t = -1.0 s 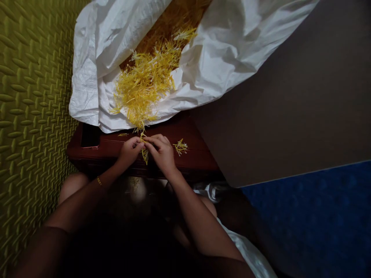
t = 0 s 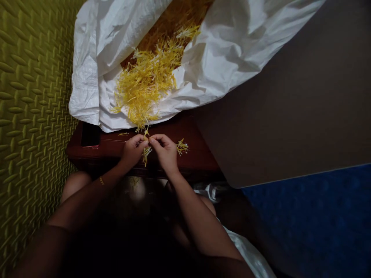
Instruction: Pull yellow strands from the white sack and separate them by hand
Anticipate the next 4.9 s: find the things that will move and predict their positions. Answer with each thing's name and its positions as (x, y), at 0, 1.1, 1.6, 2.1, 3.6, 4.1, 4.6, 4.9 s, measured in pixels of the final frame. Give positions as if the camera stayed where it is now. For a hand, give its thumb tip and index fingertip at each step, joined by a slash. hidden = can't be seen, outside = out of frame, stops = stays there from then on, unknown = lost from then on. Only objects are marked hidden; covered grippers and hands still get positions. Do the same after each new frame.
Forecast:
left hand: (148, 142)/(148, 144) (142, 137)/(142, 137) (143, 139)/(144, 140) (147, 146)/(144, 146) (145, 146)/(145, 148) (144, 143)/(143, 145) (142, 143)/(144, 143) (141, 139)/(141, 140)
right hand: (150, 140)/(150, 141) (148, 144)/(149, 143) (145, 144)/(144, 141) (149, 141)/(149, 140) (147, 144)/(147, 145) (176, 135)/(175, 135) (142, 148)/(139, 142) (148, 143)/(145, 143)

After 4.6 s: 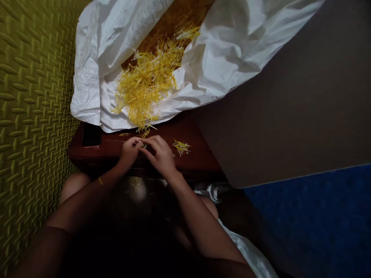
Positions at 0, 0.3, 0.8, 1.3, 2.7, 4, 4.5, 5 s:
right hand: (143, 148)/(140, 142) (149, 143)/(146, 143) (146, 144)/(144, 145) (148, 144)/(148, 142) (182, 135)/(180, 136) (152, 140)/(152, 140) (151, 143)/(147, 143) (151, 143)/(146, 141)

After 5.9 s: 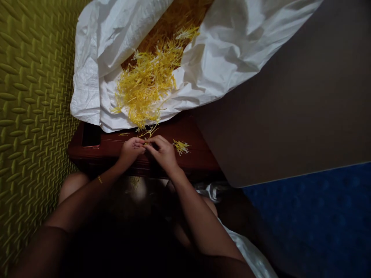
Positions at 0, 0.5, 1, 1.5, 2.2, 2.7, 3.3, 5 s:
left hand: (145, 149)/(144, 143) (147, 147)/(146, 145) (143, 144)/(144, 148) (142, 142)/(143, 145) (148, 143)/(149, 146) (145, 143)/(145, 144) (145, 152)/(148, 148) (91, 123)/(89, 124)
right hand: (146, 145)/(145, 143) (149, 144)/(146, 142) (148, 144)/(144, 144) (147, 142)/(144, 141) (156, 139)/(153, 140) (185, 139)/(186, 136) (153, 140)/(152, 141) (150, 138)/(150, 141)

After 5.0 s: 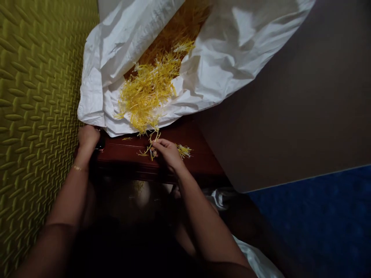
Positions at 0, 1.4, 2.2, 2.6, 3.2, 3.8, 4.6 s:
small bunch of yellow strands: (151, 147) (145, 149) (147, 147) (149, 151) (152, 148) (157, 144) (137, 146)
left hand: (96, 128)/(94, 129) (147, 145)/(148, 143) (151, 158)/(151, 158) (151, 169)/(154, 166) (152, 158)/(150, 159) (152, 178)/(151, 181) (143, 145)/(142, 146)
right hand: (152, 142)/(152, 144) (141, 164)/(145, 168) (156, 143)/(151, 150) (149, 149)/(146, 150) (157, 141)/(154, 143) (159, 142)/(156, 142) (142, 155)/(139, 152)

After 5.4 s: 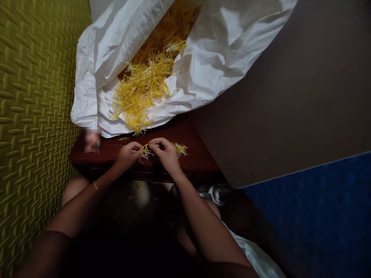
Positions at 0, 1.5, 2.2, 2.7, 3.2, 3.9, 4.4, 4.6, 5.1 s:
small bunch of yellow strands: (146, 150) (144, 151) (145, 160) (143, 157) (142, 157) (141, 155) stops
left hand: (145, 151)/(144, 148) (143, 150)/(143, 151) (147, 153)/(147, 155) (145, 149)/(143, 150) (144, 149)/(142, 150) (142, 146)/(140, 147) stops
right hand: (150, 145)/(150, 144) (146, 147)/(143, 145) (174, 135)/(174, 134) (162, 140)/(159, 138) (145, 149)/(145, 148) (183, 140)/(181, 137) (145, 149)/(142, 143) (143, 151)/(140, 146) (140, 153)/(136, 150)

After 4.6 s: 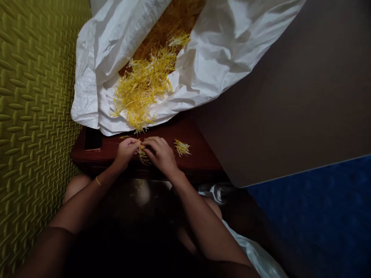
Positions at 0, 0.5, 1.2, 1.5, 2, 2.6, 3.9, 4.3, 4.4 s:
small bunch of yellow strands: (142, 153) (140, 153) (149, 151) (148, 151) (151, 151) (160, 155) (149, 149) (153, 153) (152, 152)
left hand: (142, 143)/(140, 144) (140, 143)/(139, 144) (146, 150)/(143, 148) (146, 149)/(144, 150) (150, 151)/(148, 153) (155, 152)/(152, 156) (148, 147)/(146, 150) (151, 152)/(149, 154) (149, 150)/(148, 152)
right hand: (144, 149)/(141, 144) (141, 151)/(137, 148) (154, 141)/(151, 140) (152, 142)/(150, 142) (157, 140)/(157, 139) (189, 129)/(187, 129) (151, 144)/(149, 143) (189, 130)/(188, 130) (191, 132)/(189, 131)

